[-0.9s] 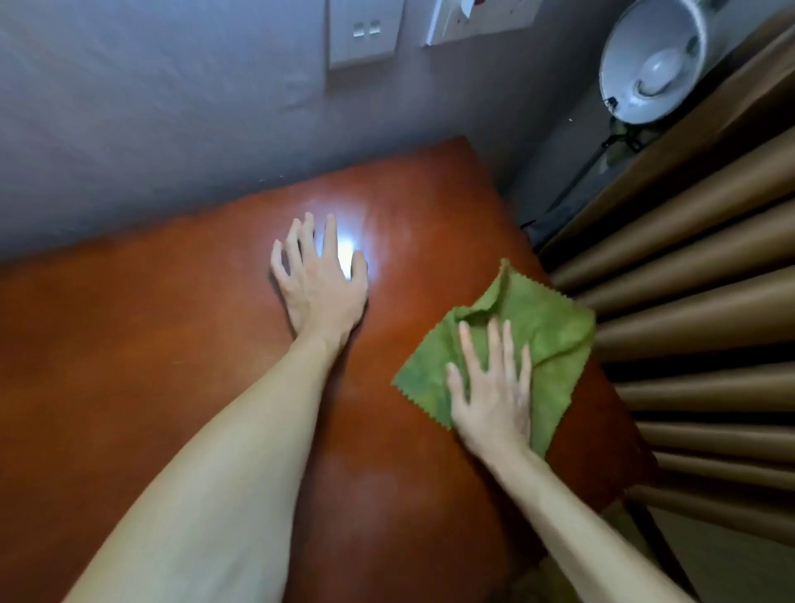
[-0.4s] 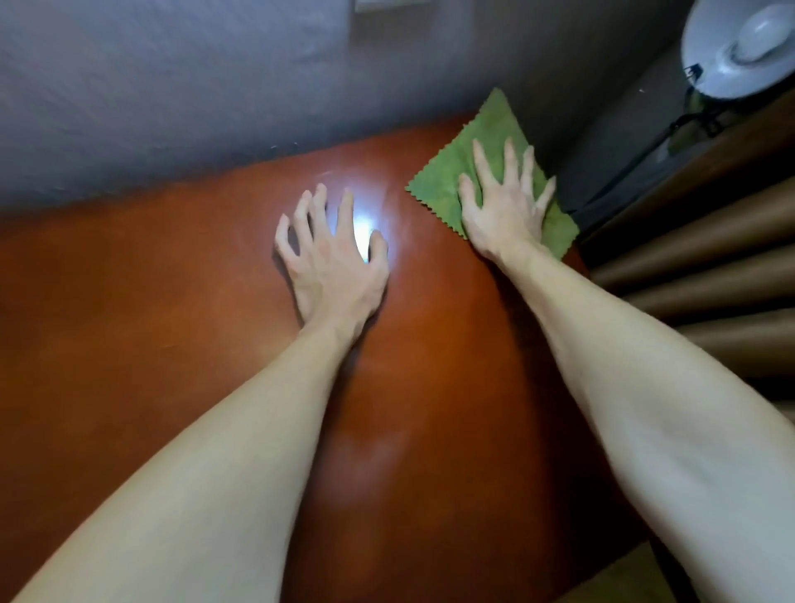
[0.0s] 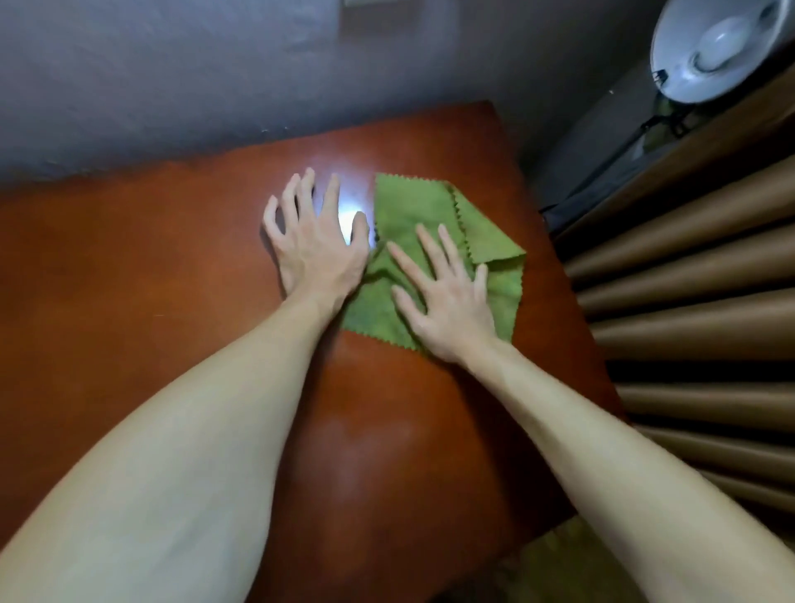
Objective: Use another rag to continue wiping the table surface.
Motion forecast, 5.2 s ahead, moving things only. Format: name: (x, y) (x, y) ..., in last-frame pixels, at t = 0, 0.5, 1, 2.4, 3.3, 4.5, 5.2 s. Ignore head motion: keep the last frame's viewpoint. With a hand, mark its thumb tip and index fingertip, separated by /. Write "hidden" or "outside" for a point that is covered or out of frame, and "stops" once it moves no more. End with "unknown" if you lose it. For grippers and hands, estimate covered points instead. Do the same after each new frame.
light green rag with zigzag edges: (435, 264) (433, 418) (289, 512) (385, 349) (370, 497) outside (364, 544)
left hand: (353, 215)/(327, 180) (336, 230)/(317, 186) (211, 361)/(183, 317) (203, 360)/(161, 322) (209, 457)/(196, 385) outside outside
right hand: (399, 286)/(398, 242) (395, 455)/(382, 405) (231, 566)/(225, 497) (344, 372)/(344, 325) (328, 515)/(337, 455) outside (300, 534)/(351, 482)

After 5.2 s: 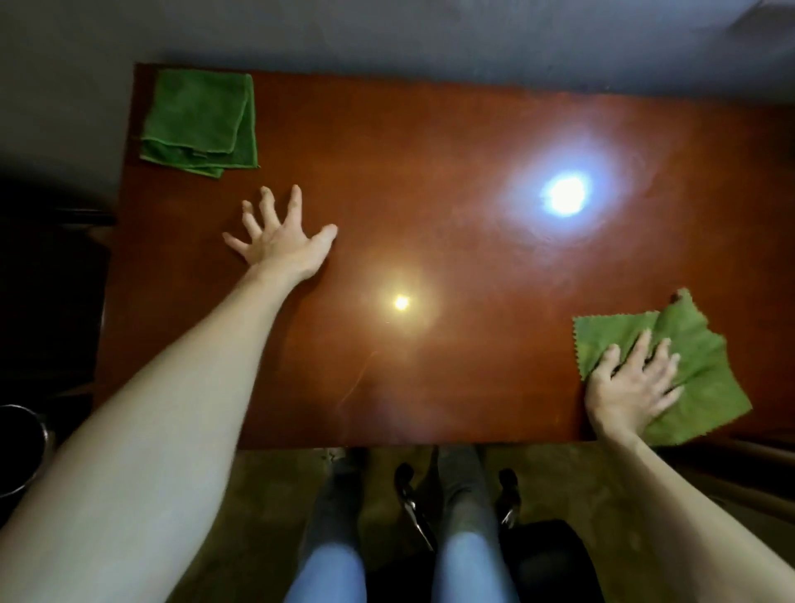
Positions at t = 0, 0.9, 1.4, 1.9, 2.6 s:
light green rag with zigzag edges: (658, 370) (484, 359) (507, 353) (312, 240) (346, 139)
left hand: (331, 226)/(291, 190) (411, 266)/(367, 234) (422, 259)/(367, 238) (311, 235)/(309, 215) (348, 142)/(332, 109)
right hand: (611, 350)/(641, 337) (448, 382)/(446, 341) (453, 362)/(479, 323) (310, 245)/(308, 221) (367, 140)/(380, 107)

